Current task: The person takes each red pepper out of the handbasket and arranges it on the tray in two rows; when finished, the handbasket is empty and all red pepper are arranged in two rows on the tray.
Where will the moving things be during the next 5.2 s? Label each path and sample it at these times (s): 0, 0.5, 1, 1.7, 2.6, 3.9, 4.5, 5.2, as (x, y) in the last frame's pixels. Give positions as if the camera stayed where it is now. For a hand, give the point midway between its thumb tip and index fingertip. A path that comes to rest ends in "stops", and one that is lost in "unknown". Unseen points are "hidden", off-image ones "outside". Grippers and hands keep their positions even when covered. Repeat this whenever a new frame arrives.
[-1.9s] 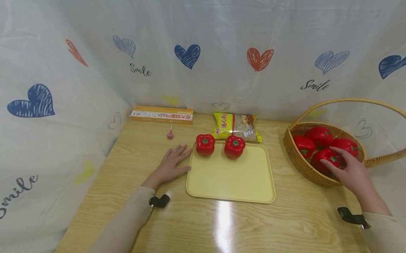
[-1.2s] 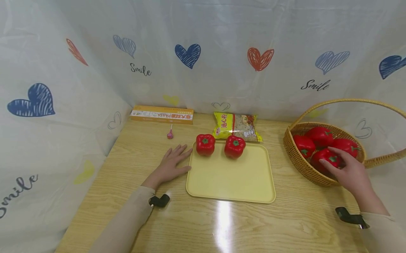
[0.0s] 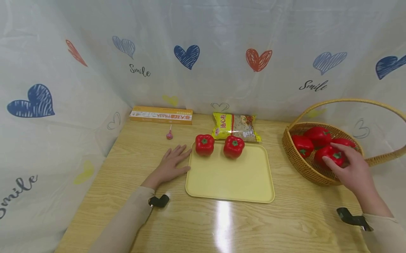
red bell pepper: (329, 157) (327, 156) (323, 156) (310, 159) (288, 162) (265, 153) (260, 151) (260, 150)
right hand: (329, 152) (328, 150) (323, 149) (308, 153) (285, 159) (263, 149) (258, 147) (260, 144)

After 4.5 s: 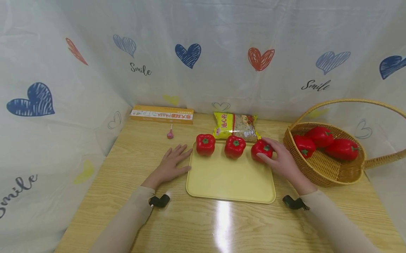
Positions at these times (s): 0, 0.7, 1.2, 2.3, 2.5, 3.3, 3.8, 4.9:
right hand: (260, 147) (261, 144) (261, 145) (268, 150) (271, 150) (287, 149) (303, 144) (323, 128)

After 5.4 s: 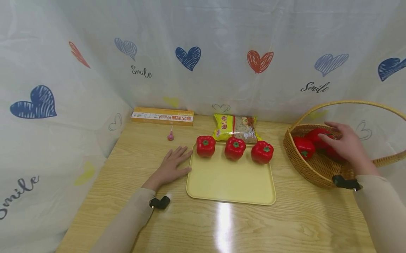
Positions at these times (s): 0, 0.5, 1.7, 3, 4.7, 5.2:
red bell pepper: (318, 137) (318, 137) (314, 137) (318, 137) (332, 143) (330, 146)
right hand: (324, 129) (321, 132) (317, 136) (316, 133) (330, 138) (328, 142)

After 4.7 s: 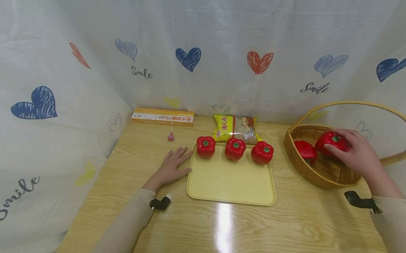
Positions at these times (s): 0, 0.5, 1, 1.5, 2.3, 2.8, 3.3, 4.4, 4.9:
red bell pepper: (332, 143) (330, 147) (327, 150) (321, 154) (304, 162) (293, 166) (279, 170) (254, 170) (239, 172)
right hand: (330, 139) (328, 142) (325, 145) (319, 151) (301, 160) (289, 166) (275, 170) (248, 172) (232, 173)

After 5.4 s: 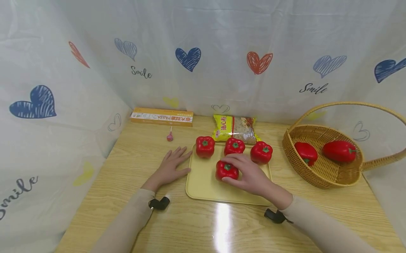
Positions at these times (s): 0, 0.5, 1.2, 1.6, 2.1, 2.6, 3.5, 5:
red bell pepper: (226, 171) (216, 170) (207, 169) stops
right hand: (220, 172) (208, 171) (199, 170) (197, 169) (197, 170) (197, 171) (207, 169) (242, 164)

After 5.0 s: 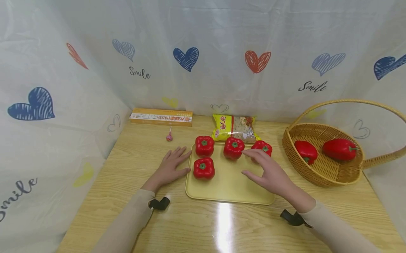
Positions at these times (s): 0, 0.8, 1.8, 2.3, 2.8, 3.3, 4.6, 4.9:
red bell pepper: (339, 149) (339, 149) (339, 149) (339, 149) (339, 149) (337, 150) (329, 149) (329, 149)
right hand: (242, 164) (268, 158) (297, 151) (310, 149) (321, 148) (334, 146) stops

